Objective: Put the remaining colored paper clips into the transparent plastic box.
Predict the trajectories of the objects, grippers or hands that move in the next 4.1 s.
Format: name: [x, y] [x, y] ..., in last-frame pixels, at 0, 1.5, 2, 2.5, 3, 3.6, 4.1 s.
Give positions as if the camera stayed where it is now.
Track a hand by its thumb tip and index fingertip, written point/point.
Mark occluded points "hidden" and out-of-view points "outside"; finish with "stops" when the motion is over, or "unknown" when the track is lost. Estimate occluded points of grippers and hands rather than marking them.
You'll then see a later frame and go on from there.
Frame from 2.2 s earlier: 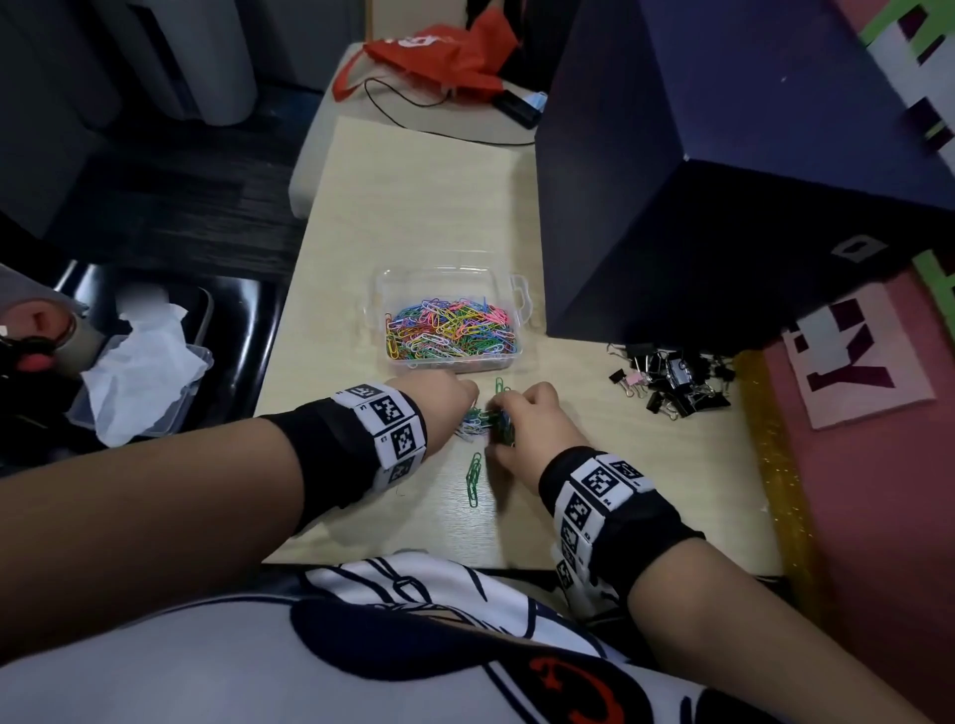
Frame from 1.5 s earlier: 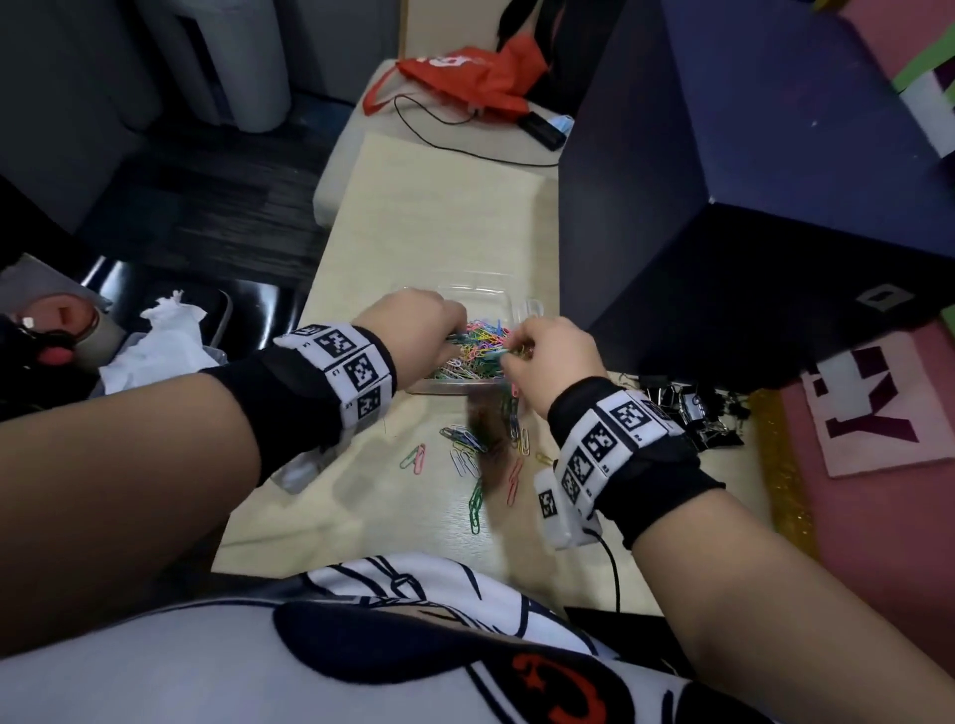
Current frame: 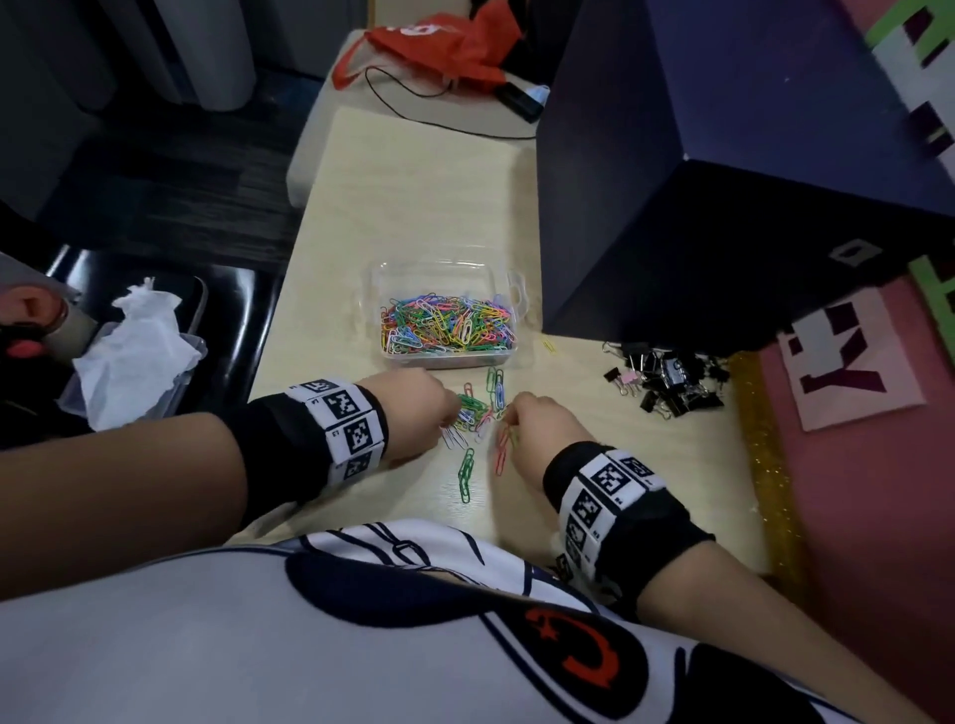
left hand: [436, 420]/[444, 419] [428, 312]/[425, 310] [443, 442]/[459, 393] [438, 414]/[446, 397] [450, 338]/[451, 318] [434, 429]/[443, 400] [430, 405]/[442, 388]
right hand: [528, 437]/[513, 416] [542, 322]/[529, 315] [518, 418]/[496, 382] [525, 430]/[510, 415] [487, 327]/[490, 312] [484, 436]/[474, 406] [504, 383]/[504, 381]

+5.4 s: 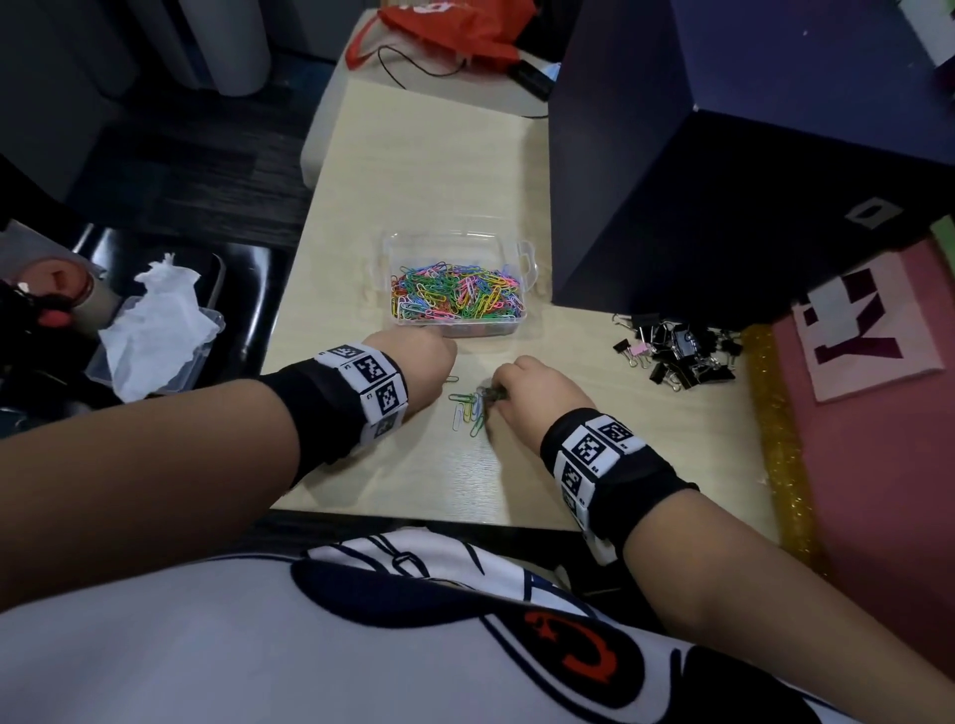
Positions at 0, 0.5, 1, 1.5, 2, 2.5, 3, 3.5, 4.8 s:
transparent plastic box: [455, 279] [455, 279] [455, 279] [455, 279] [455, 279] [455, 279] [455, 279] [455, 279] [450, 341]
left hand: [429, 365]/[429, 361] [439, 279]/[434, 272] [439, 371]/[457, 355] [476, 428]/[478, 373] [460, 376]/[469, 370] [463, 311]/[466, 307] [458, 309]/[468, 300] [463, 409]/[455, 403] [388, 280]/[427, 288]
right hand: [507, 395]/[496, 384] [495, 324]/[496, 326] [555, 338]/[528, 293] [547, 389]/[526, 358] [522, 401]/[518, 388] [501, 291]/[495, 289] [492, 392]/[468, 378] [539, 395]/[541, 393] [505, 343]/[520, 372]

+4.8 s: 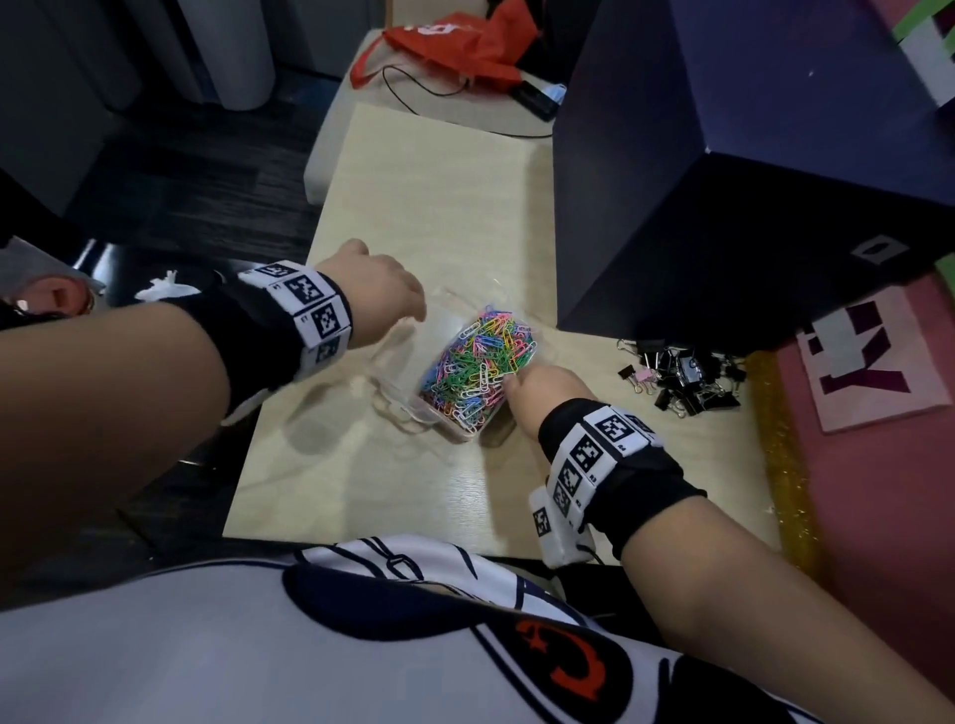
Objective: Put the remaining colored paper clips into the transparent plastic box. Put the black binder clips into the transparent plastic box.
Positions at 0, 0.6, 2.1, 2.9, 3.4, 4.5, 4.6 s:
transparent plastic box: [455, 366] [473, 366] [464, 305] stops
bunch of black binder clips: [685, 376] [692, 371] [604, 397] [476, 332] [500, 331] [569, 398] [579, 407]
left hand: [394, 307]/[433, 314] [419, 400]/[411, 379] [546, 396]/[541, 377] [434, 309]/[442, 297] [470, 319]/[466, 312] [538, 399]/[544, 367] [545, 425]/[561, 379]
right hand: [511, 370]/[526, 398] [621, 375]/[652, 346] [602, 420]/[606, 394] [496, 339]/[490, 310] [529, 331]/[529, 319] [592, 376]/[579, 353] [607, 374]/[594, 351]

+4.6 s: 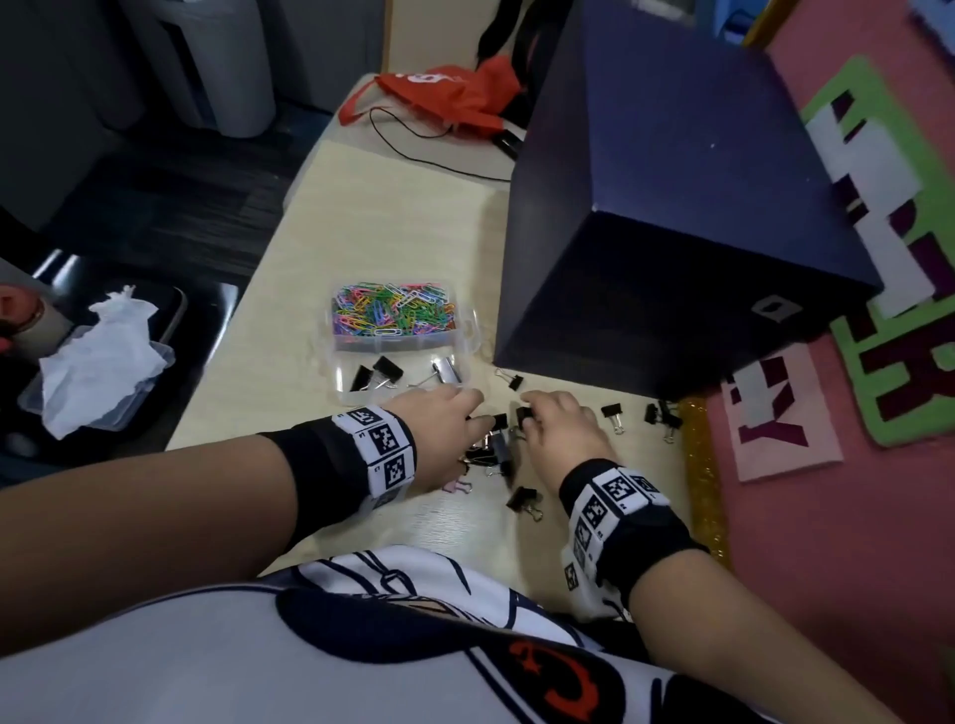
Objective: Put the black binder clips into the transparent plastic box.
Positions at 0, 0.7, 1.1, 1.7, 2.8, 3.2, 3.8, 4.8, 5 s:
bunch of black binder clips: [498, 445] [541, 456] [517, 443] [391, 355] [411, 367] stops
left hand: [464, 461]/[486, 415] [467, 466]/[478, 416] [455, 461]/[457, 414] [398, 360]/[390, 342] [456, 441]/[453, 419] [463, 434]/[480, 417] [415, 489]/[427, 462] [399, 401]/[410, 385] [382, 446]/[414, 424]
right hand: [531, 413]/[524, 389] [511, 454]/[521, 412] [544, 439]/[523, 426] [461, 349]/[462, 328] [517, 433]/[521, 428] [511, 450]/[505, 414] [469, 382]/[462, 361] [503, 441]/[492, 442] [473, 393]/[465, 389]

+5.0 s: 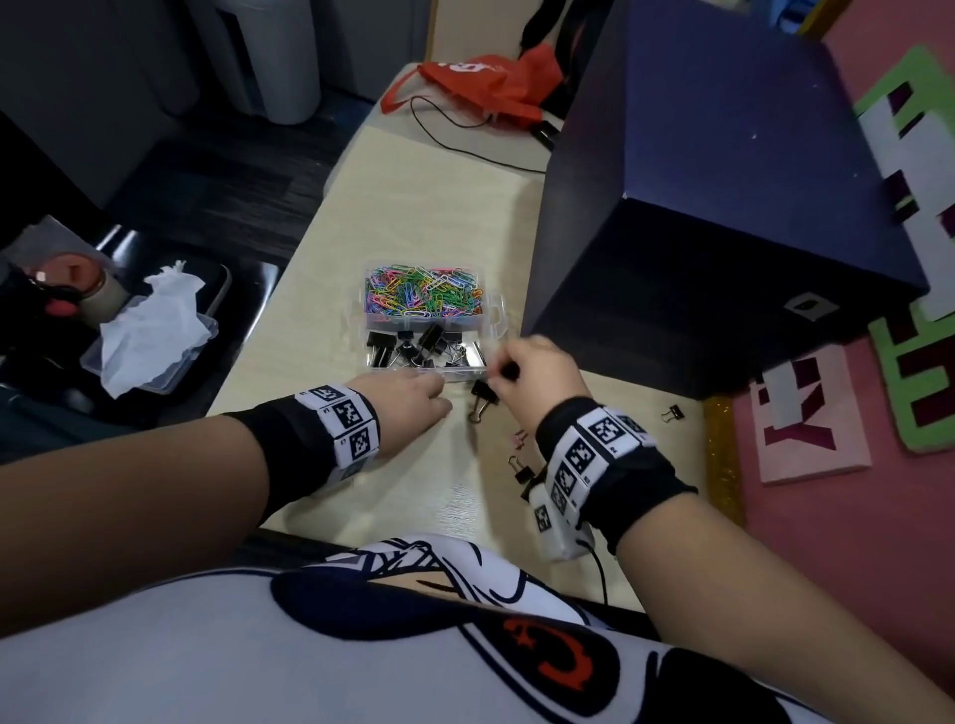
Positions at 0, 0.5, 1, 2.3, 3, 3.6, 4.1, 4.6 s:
pink binder clip: [519, 439] [519, 439] [519, 439] hidden hidden [456, 427] hidden hidden
left hand: [406, 422]/[437, 403] [451, 369]/[450, 339] [457, 428]/[490, 398] [505, 437]/[523, 430] [478, 427]/[479, 410] [442, 419]/[430, 403] [410, 422]/[424, 404] [386, 370]/[387, 361]
right hand: [496, 376]/[488, 371] [570, 462]/[589, 436] [515, 490]/[531, 446] [598, 383]/[625, 372] [537, 422]/[531, 401] [481, 443]/[476, 413] [449, 458]/[455, 425] [462, 356]/[463, 350]

